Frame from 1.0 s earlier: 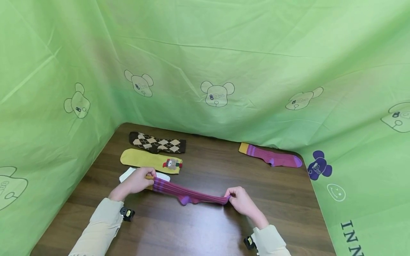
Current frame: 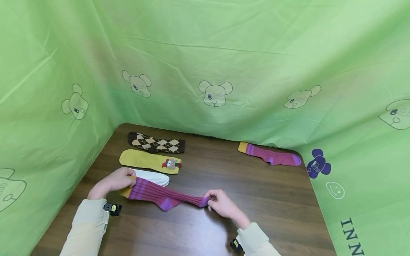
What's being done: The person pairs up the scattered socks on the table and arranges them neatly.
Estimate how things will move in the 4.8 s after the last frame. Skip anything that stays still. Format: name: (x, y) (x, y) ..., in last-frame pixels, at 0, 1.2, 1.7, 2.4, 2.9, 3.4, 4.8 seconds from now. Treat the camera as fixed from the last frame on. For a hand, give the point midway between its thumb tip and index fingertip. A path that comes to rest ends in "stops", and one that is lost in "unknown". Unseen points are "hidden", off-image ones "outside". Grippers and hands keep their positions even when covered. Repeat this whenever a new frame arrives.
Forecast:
purple ribbed sock with orange cuff: (167, 197) (140, 205) (137, 203) stops
right hand: (210, 204) (184, 206) (181, 203) (180, 204) (179, 202) (184, 194) (211, 173)

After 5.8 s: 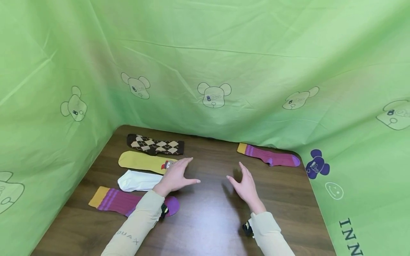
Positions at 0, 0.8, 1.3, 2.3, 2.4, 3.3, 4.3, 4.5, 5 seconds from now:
purple ribbed sock with orange cuff: (270, 157) (270, 157) (270, 157) (253, 167) (251, 168) (238, 177) (235, 179) stops
left hand: (199, 170) (206, 167) (210, 167) (212, 171) (212, 171) (215, 175) (227, 173) (232, 175) (230, 179)
right hand: (239, 170) (263, 165) (268, 165) (252, 181) (251, 183) (237, 195) (262, 182) (267, 182) (266, 181)

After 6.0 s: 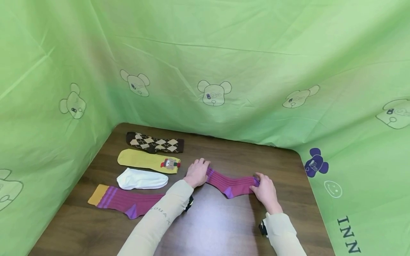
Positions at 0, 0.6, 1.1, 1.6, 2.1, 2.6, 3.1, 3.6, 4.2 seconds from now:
purple ribbed sock with orange cuff: (229, 186) (229, 184) (228, 183) (228, 183) (224, 178) (215, 175) (205, 176) (196, 174) (178, 180)
left hand: (212, 169) (208, 172) (204, 171) (205, 171) (203, 163) (194, 161) (181, 161) (169, 160) (149, 165)
right hand: (259, 181) (257, 185) (259, 186) (259, 187) (253, 186) (243, 183) (236, 183) (234, 181) (221, 185)

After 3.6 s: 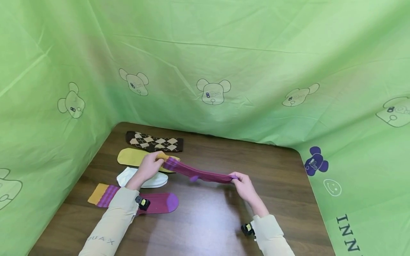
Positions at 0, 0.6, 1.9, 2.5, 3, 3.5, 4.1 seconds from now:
purple ribbed sock with orange cuff: (195, 174) (178, 179) (134, 202) (134, 202) (134, 202) (133, 202) hidden
left hand: (168, 159) (149, 164) (95, 191) unknown
right hand: (233, 180) (220, 184) (175, 201) (177, 198) (178, 200) (177, 204) unknown

